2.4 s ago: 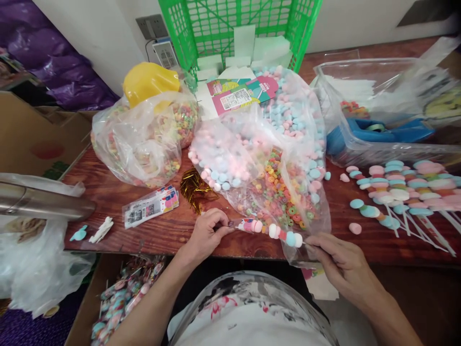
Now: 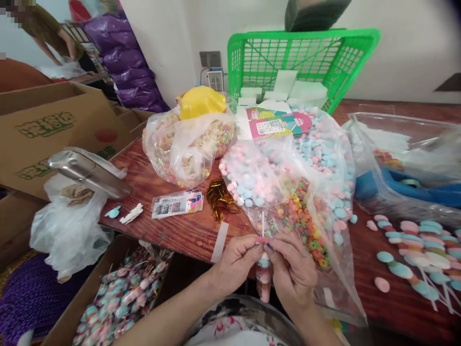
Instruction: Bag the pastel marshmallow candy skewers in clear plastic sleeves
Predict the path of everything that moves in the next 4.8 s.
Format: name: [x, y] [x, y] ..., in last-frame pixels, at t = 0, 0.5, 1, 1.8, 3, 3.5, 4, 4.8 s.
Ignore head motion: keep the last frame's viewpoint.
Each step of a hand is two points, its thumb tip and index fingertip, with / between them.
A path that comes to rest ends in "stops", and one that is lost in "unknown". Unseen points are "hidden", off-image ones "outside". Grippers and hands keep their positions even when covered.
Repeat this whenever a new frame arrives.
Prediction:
pastel marshmallow skewer: [264, 269] [236, 266] [217, 262] [190, 258] [189, 237] [197, 231] [202, 228] [208, 227]
clear printed plastic sleeve: [264, 269] [236, 266] [217, 262] [190, 258] [189, 237] [197, 231] [202, 228] [208, 227]
left hand: [265, 247]/[269, 264] [243, 251]/[244, 264] [218, 260]/[215, 271] [199, 250]/[195, 265] [193, 213]/[195, 219] [201, 208]/[203, 214] [204, 205]/[207, 206] [215, 203]/[216, 208]
right hand: [272, 249]/[265, 246] [247, 240]/[245, 250] [225, 249]/[225, 257] [222, 231]/[217, 229] [221, 200]/[221, 204] [222, 181]/[223, 187] [221, 188]/[219, 190] [233, 194]/[228, 189]

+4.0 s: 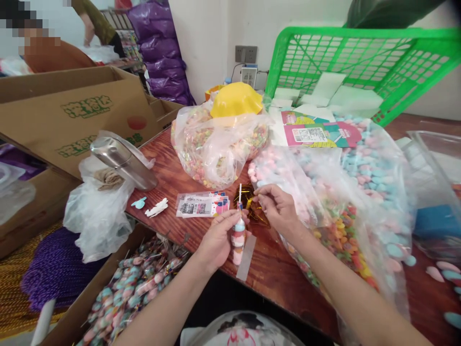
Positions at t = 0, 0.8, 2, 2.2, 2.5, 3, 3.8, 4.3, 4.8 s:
pastel marshmallow skewer: [238, 240] [244, 240] [248, 262] [247, 274] [245, 290] [242, 272] [286, 304] [293, 310] [299, 317]
clear printed plastic sleeve: [238, 240] [244, 240] [248, 262] [247, 274] [245, 290] [242, 272] [286, 304] [293, 310] [299, 317]
gold twist tie: [253, 200] hidden hidden hidden [288, 241] [264, 264] [305, 282] [337, 287] [303, 277]
left hand: [243, 214]/[244, 215] [253, 213]/[253, 219] [260, 239]/[256, 244] [257, 248]/[254, 253] [256, 256]/[253, 263] [261, 265]/[262, 281] [304, 281]/[297, 294] [312, 283]/[306, 291] [311, 283]/[310, 290]
right hand: [260, 197]/[257, 199] [274, 207]/[268, 199] [312, 303]/[310, 312] [309, 296]/[308, 308] [298, 252]/[291, 254] [266, 270]/[260, 267] [307, 288]/[299, 289] [342, 301]/[339, 296] [321, 294]/[314, 281]

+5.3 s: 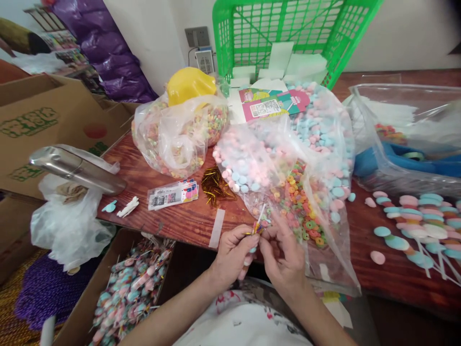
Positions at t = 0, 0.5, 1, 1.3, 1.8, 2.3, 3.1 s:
pastel marshmallow skewer: [248, 258] [251, 253] [243, 289] [239, 292] [240, 291] [260, 259] [274, 222]
clear printed plastic sleeve: [248, 258] [251, 253] [243, 289] [239, 292] [240, 291] [260, 259] [274, 222]
gold twist tie: [256, 229] [263, 237] [269, 272] [267, 277] [276, 318] [273, 267] hidden
left hand: [258, 235]/[257, 244] [264, 242]/[259, 258] [270, 277]/[264, 292] [271, 296]/[258, 306] [285, 327]/[251, 320] unknown
right hand: [265, 240]/[270, 217] [264, 249]/[265, 255] [281, 272]/[270, 275] [288, 294]/[266, 289] [278, 303]/[267, 308] [281, 264]/[272, 269] [282, 212]/[280, 217]

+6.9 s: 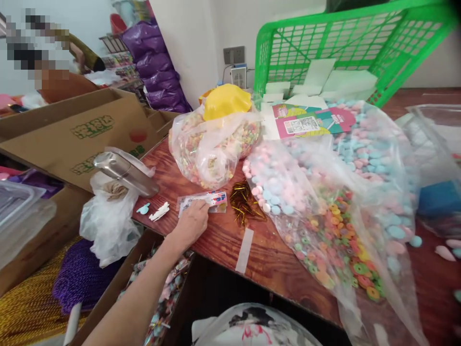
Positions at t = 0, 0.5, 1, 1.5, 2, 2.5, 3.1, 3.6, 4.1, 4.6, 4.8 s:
pastel marshmallow skewer: hidden outside [334, 240] [290, 235] [330, 256] [312, 258] [312, 270] [325, 272] [330, 278] [339, 279] [346, 278]
clear printed plastic sleeve: [202, 202] [213, 199] [203, 203] [249, 232] [278, 249] [284, 244] [295, 256] [312, 269] [320, 264] [337, 278] [335, 278]
left hand: [204, 212]/[210, 212] [207, 206]/[209, 207] [206, 212]/[210, 212] [246, 229]/[248, 231] [264, 246]/[270, 244] [264, 244]/[268, 244] [269, 251]/[277, 255] [278, 261]/[275, 263] [281, 254]/[278, 251] [289, 264]/[295, 268] [287, 261]/[290, 262]

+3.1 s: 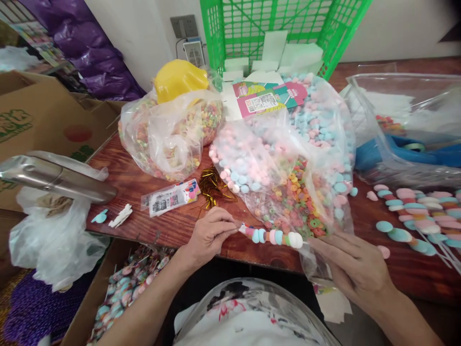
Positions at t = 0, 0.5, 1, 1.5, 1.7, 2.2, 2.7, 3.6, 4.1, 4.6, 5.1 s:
pastel marshmallow skewer: [274, 237] [283, 236] [288, 240] [295, 239] [301, 236] [296, 245] [296, 255] [291, 256] [285, 250] [281, 247] [274, 254]
clear printed plastic sleeve: [236, 229] [240, 233] [244, 227] [252, 233] [254, 234] [255, 232] [258, 237] [259, 247] [262, 244] [266, 247] [264, 255]
left hand: [234, 230]/[242, 231] [243, 237]/[241, 239] [245, 230]/[243, 228] [253, 237]/[258, 239] [252, 235]/[255, 235] [253, 235]/[258, 235] [258, 239]/[263, 240] [261, 239]/[258, 247] [260, 236]/[263, 244] [285, 264]/[279, 255] [281, 276]/[269, 259]
right hand: [330, 250]/[307, 244] [336, 255]/[318, 249] [342, 276]/[327, 262] [357, 269]/[335, 257] [355, 271]/[345, 258] [350, 286]/[340, 274] [367, 312]/[342, 295] [355, 275]/[335, 274] [343, 268]/[326, 266] [353, 257]/[328, 258] [337, 249]/[312, 249]

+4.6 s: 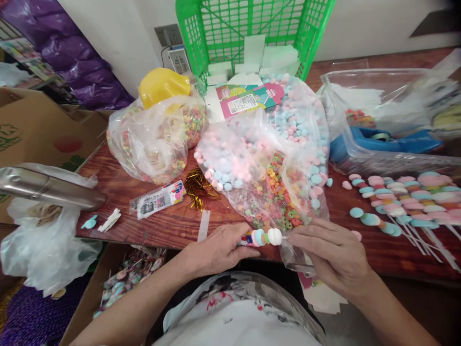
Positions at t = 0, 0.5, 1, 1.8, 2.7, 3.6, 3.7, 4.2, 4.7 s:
pastel marshmallow skewer: [254, 237] [248, 245] [247, 249] [234, 233] [197, 281] [123, 262] [126, 262] [136, 263] [141, 262]
clear printed plastic sleeve: [243, 239] [242, 247] [247, 249] [234, 233] [197, 281] [123, 262] [126, 262] [136, 263] [141, 262]
left hand: [258, 254]/[255, 246] [257, 265]/[247, 250] [271, 270]/[273, 254] [235, 217]/[238, 199] [220, 257]/[224, 274] [133, 240]/[139, 245] [133, 238]/[140, 240] [143, 236]/[151, 238] [147, 237]/[152, 237]
right hand: [311, 241]/[288, 242] [299, 235]/[277, 236] [261, 241]/[253, 245] [245, 223]/[246, 229] [239, 248]/[222, 250] [186, 212]/[187, 217] [186, 213]/[186, 217] [186, 209]/[186, 212] [182, 213]/[178, 217]

